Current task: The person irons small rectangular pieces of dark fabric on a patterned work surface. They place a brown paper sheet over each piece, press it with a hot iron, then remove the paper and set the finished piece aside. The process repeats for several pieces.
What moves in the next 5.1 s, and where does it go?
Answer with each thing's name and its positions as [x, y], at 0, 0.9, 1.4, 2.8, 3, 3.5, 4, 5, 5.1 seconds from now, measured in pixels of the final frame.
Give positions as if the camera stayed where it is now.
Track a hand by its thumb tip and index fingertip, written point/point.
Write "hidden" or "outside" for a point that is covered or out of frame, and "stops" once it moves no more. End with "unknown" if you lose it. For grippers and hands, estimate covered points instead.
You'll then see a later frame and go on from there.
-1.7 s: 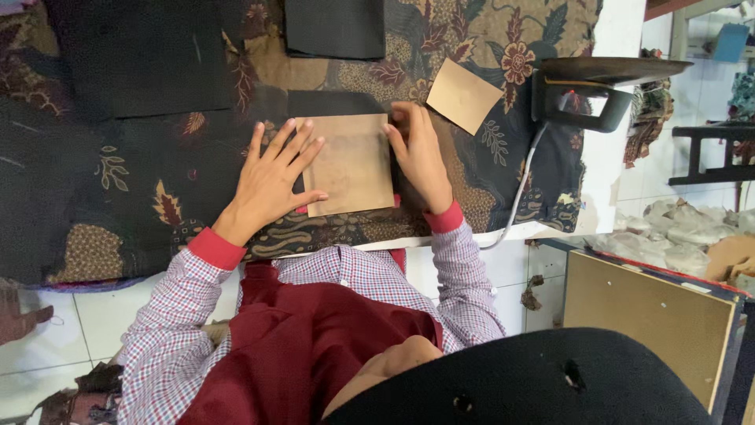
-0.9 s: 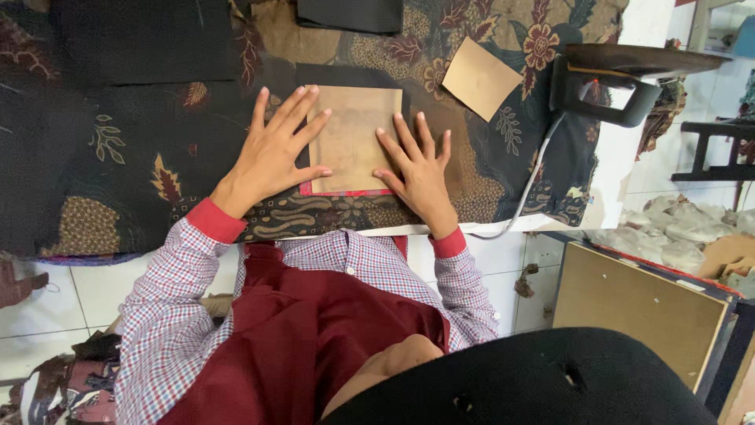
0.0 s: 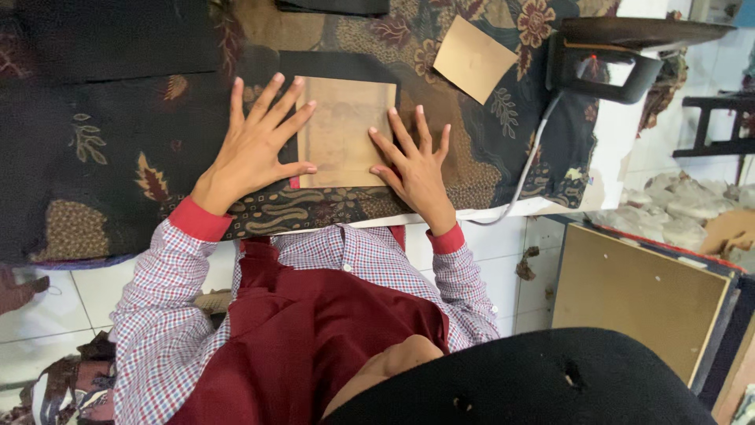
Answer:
left hand: [314, 171]/[313, 104] [316, 172]/[307, 105] [316, 173]/[305, 105] [313, 176]/[302, 105] [315, 178]/[296, 99] [332, 178]/[342, 126] [374, 171]/[397, 145] [376, 178]/[392, 162] [374, 178]/[392, 164]
right hand: [369, 169]/[372, 130] [375, 174]/[378, 135] [372, 196]/[379, 143] [379, 192]/[377, 148] [379, 193]/[379, 149] [381, 184]/[383, 148] [392, 184]/[411, 167] [396, 198]/[402, 181] [457, 169]/[467, 160]

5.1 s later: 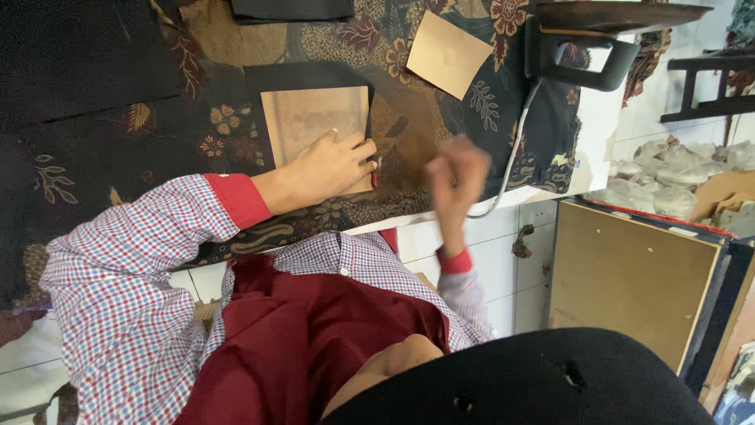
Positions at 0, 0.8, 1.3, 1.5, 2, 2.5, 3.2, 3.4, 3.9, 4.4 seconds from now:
grey and silver clothes iron: [583, 44] [434, 183] [391, 204] [383, 192] [383, 169] [384, 186] [383, 168] [380, 155] [377, 144] [466, 170]
left hand: [353, 178]/[370, 162] [348, 179]/[358, 165] [348, 174]/[360, 160] [342, 135]/[352, 116] [333, 102]/[349, 66] [364, 86]/[377, 69] [323, 143]/[331, 123] [312, 152]/[332, 124] [313, 144]/[332, 105] [325, 141]/[355, 111]
right hand: [437, 162]/[446, 153] [448, 167]/[456, 166] [396, 191]/[419, 193] [392, 174]/[415, 177] [389, 150]/[415, 154] [389, 167]/[414, 170] [387, 150]/[413, 153] [384, 136]/[411, 136] [377, 123]/[405, 122] [485, 154]/[497, 140]

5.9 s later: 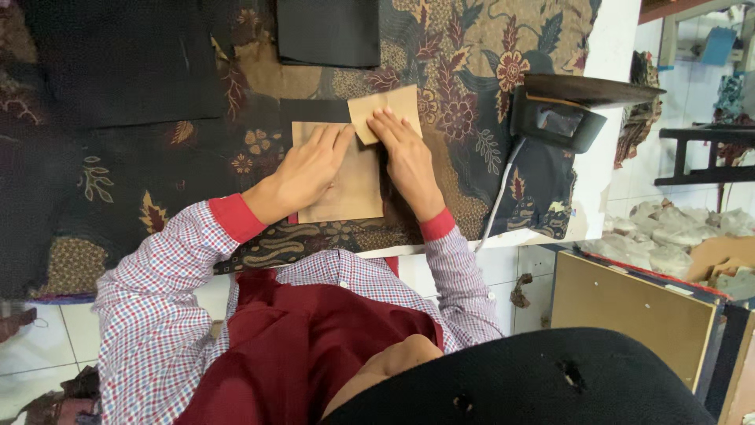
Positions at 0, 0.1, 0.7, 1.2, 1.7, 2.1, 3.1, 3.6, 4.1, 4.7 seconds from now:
grey and silver clothes iron: [563, 112] [563, 112] [563, 112] [563, 112] [563, 112] [563, 112] [563, 112] [563, 112] [561, 97] [351, 250]
small brown paper square: [385, 114] [383, 103] [456, 103] stops
left hand: [327, 176]/[349, 124] [326, 178]/[349, 123] [314, 185]/[324, 158] [280, 192]/[272, 174] [294, 207]/[295, 182] [301, 204]/[301, 172] [308, 205]/[312, 162] [308, 201]/[312, 161] [304, 198]/[307, 162] [307, 195]/[307, 161]
right hand: [393, 142]/[372, 118] [391, 131]/[370, 107] [393, 150]/[386, 122] [329, 199]/[323, 156] [331, 200]/[322, 156] [332, 199]/[323, 155] [333, 197]/[323, 154] [374, 171]/[376, 150] [564, 110]/[586, 104] [361, 252]/[384, 234]

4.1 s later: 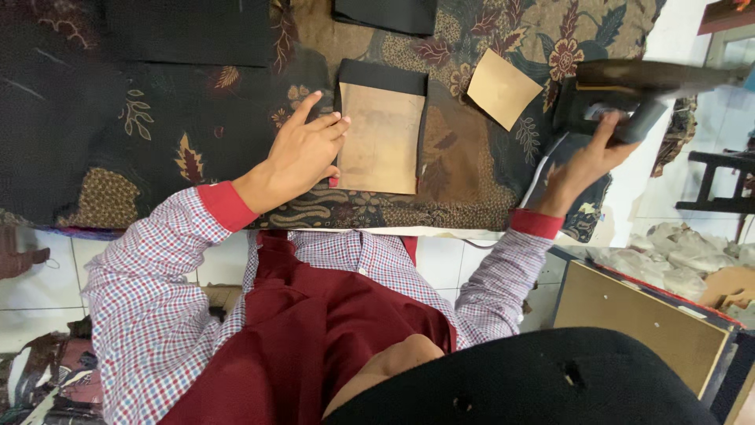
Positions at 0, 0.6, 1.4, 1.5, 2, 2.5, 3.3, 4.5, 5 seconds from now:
grey and silver clothes iron: [613, 100] [384, 229] [369, 212] [366, 206] [364, 184] [364, 176] [361, 131] [610, 116] [610, 116]
small brown paper square: [504, 89] [504, 89] [504, 89] [504, 89] [504, 89] [504, 89] [504, 89] [498, 99] [331, 133]
left hand: [331, 173]/[339, 136] [335, 170]/[339, 135] [337, 147]/[348, 139] [340, 132]/[352, 136] [354, 103]/[353, 103] [352, 75]/[348, 75] [316, 113]/[325, 105] [375, 174]/[377, 164] [395, 177]/[398, 165]
right hand: [612, 115]/[635, 111] [385, 234]/[411, 219] [362, 214]/[385, 201] [359, 206]/[383, 197] [357, 176]/[380, 173] [357, 167]/[380, 166] [357, 113]/[384, 115] [487, 145]/[514, 114] [355, 162]/[325, 156]

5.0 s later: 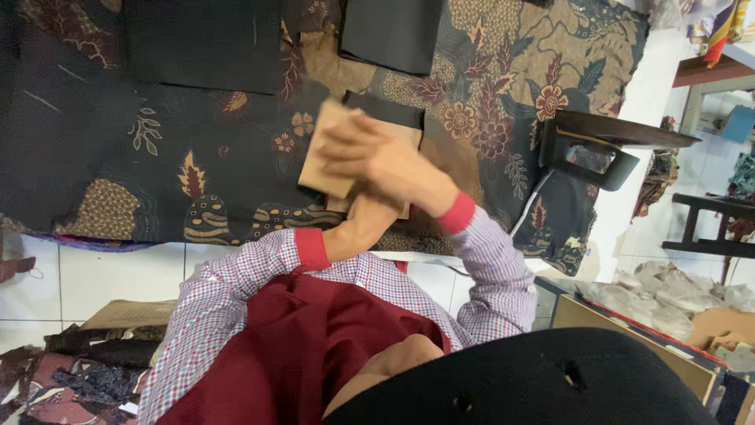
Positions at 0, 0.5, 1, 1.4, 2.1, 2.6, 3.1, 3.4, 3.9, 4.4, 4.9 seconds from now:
small brown paper square: [337, 150] [351, 142] [357, 108] [505, 87] stops
left hand: [394, 195]/[397, 185] [390, 201]/[392, 192] [390, 181]/[395, 167] [401, 155]/[407, 149] [398, 165]/[419, 147] [399, 168]/[424, 146] [402, 170]/[427, 148] [404, 167]/[427, 147] [403, 170]/[427, 148] [407, 160]/[423, 140] [410, 158]/[418, 146]
right hand: [359, 175]/[332, 169] [361, 164]/[340, 159] [376, 121]/[354, 100] [467, 128]/[464, 117] [425, 115]/[436, 97] [430, 108]/[435, 102] [430, 122]/[435, 104] [428, 123]/[434, 113] [431, 134]/[436, 124] [434, 127]/[441, 109] [435, 137]/[445, 111]

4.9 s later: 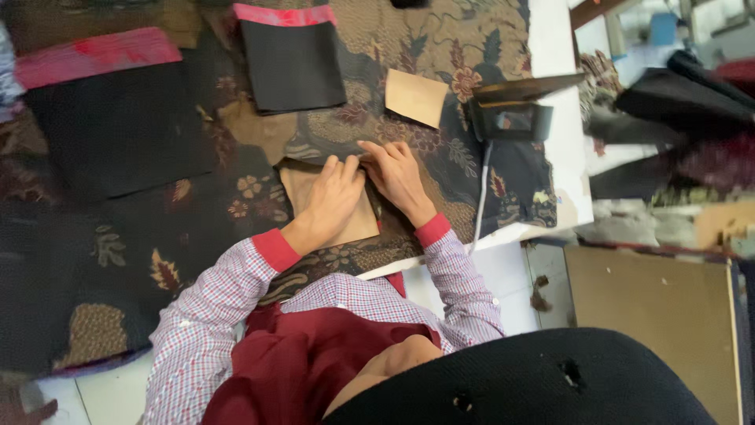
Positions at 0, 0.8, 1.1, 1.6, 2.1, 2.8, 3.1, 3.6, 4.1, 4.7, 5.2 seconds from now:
grey and silver clothes iron: [512, 113] [512, 113] [512, 113] [512, 113] [512, 113] [512, 113] [518, 99] [404, 167] [400, 165] stops
black fabric piece with pink trim: [329, 198] [327, 195] [319, 197] [321, 196] [337, 191] [328, 192] [328, 192] [327, 194] [328, 194] [325, 193] [314, 189]
left hand: [353, 192]/[356, 177] [344, 197]/[352, 175] [235, 163]/[230, 133] [33, 195]/outside [353, 180]/[361, 157] [350, 181]/[358, 157] [349, 183]/[357, 158] [346, 185]/[354, 161] [341, 184]/[345, 168] [274, 178]/[257, 148] [276, 185]/[261, 172]
right hand: [367, 165]/[363, 140] [365, 174]/[357, 148] [359, 179]/[346, 163] [361, 179]/[347, 163] [377, 174]/[366, 156] [496, 138]/[537, 137] [521, 104]/[539, 99] [384, 161]/[409, 145] [380, 162]/[403, 145] [378, 160]/[398, 134] [295, 176]/[289, 150]

